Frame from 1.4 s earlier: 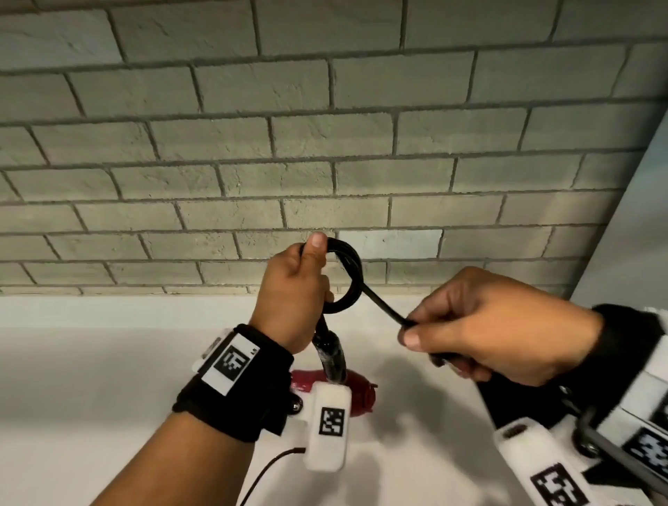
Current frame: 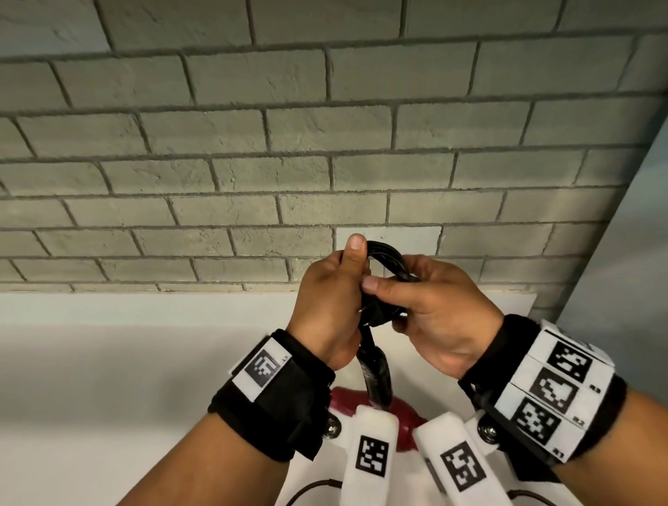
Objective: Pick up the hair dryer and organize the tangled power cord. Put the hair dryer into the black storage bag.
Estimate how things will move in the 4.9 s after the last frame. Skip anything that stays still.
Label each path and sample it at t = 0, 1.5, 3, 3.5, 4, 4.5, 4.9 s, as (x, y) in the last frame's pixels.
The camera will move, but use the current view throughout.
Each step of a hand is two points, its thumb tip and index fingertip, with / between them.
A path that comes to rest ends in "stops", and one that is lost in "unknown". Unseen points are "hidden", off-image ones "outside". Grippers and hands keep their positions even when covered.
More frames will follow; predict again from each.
red hair dryer with black cord: (384, 409) (387, 406) (454, 428) (445, 438) stops
black drawstring storage bag: (528, 409) (528, 409) (528, 409) (508, 377) (433, 357) (411, 352) (383, 345)
left hand: (359, 236)/(378, 272) (379, 258)/(344, 280) (368, 453)/(363, 428) (357, 369)/(345, 359) (446, 382)/(438, 353) (368, 313)/(363, 321) (365, 309)/(363, 289)
right hand: (360, 286)/(369, 267) (357, 358)/(371, 338) (407, 463)/(393, 453) (480, 424)/(505, 413) (440, 357)/(435, 346) (475, 307)/(484, 303) (398, 283)/(391, 284)

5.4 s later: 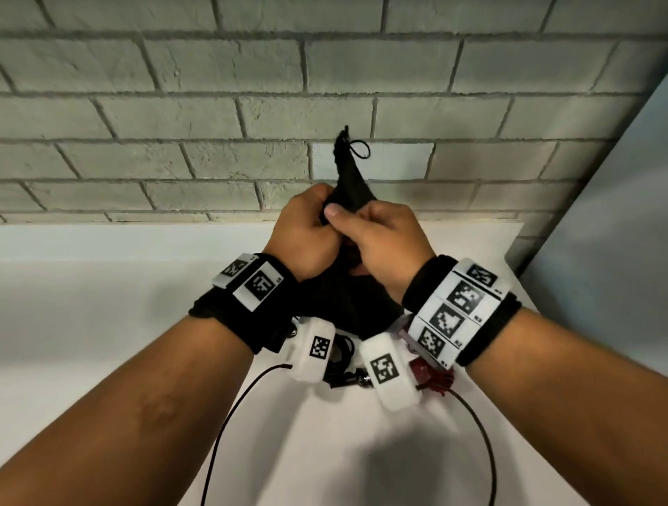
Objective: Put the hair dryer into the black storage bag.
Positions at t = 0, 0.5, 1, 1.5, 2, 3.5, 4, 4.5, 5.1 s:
red hair dryer with black cord: (429, 375) (429, 375) (429, 375) (424, 354) (432, 330) (422, 361) hidden hidden hidden
black drawstring storage bag: (348, 266) (323, 235) (338, 219) (330, 261) (324, 271) (362, 302) (393, 301) (374, 311) (396, 308)
left hand: (345, 218)/(345, 215) (301, 206)/(301, 193) (310, 244)/(326, 174) (315, 289)/(338, 236) (337, 317)/(361, 267) (372, 368)/(405, 320) (393, 368)/(401, 370) (349, 368)/(356, 368) (339, 325)/(321, 312)
right hand: (322, 207)/(348, 234) (349, 219)/(352, 227) (372, 233)/(377, 250) (336, 389)/(341, 370) (398, 402)/(441, 341) (406, 348)/(394, 337) (403, 334)/(395, 340) (416, 363)/(417, 373) (457, 285)/(457, 289)

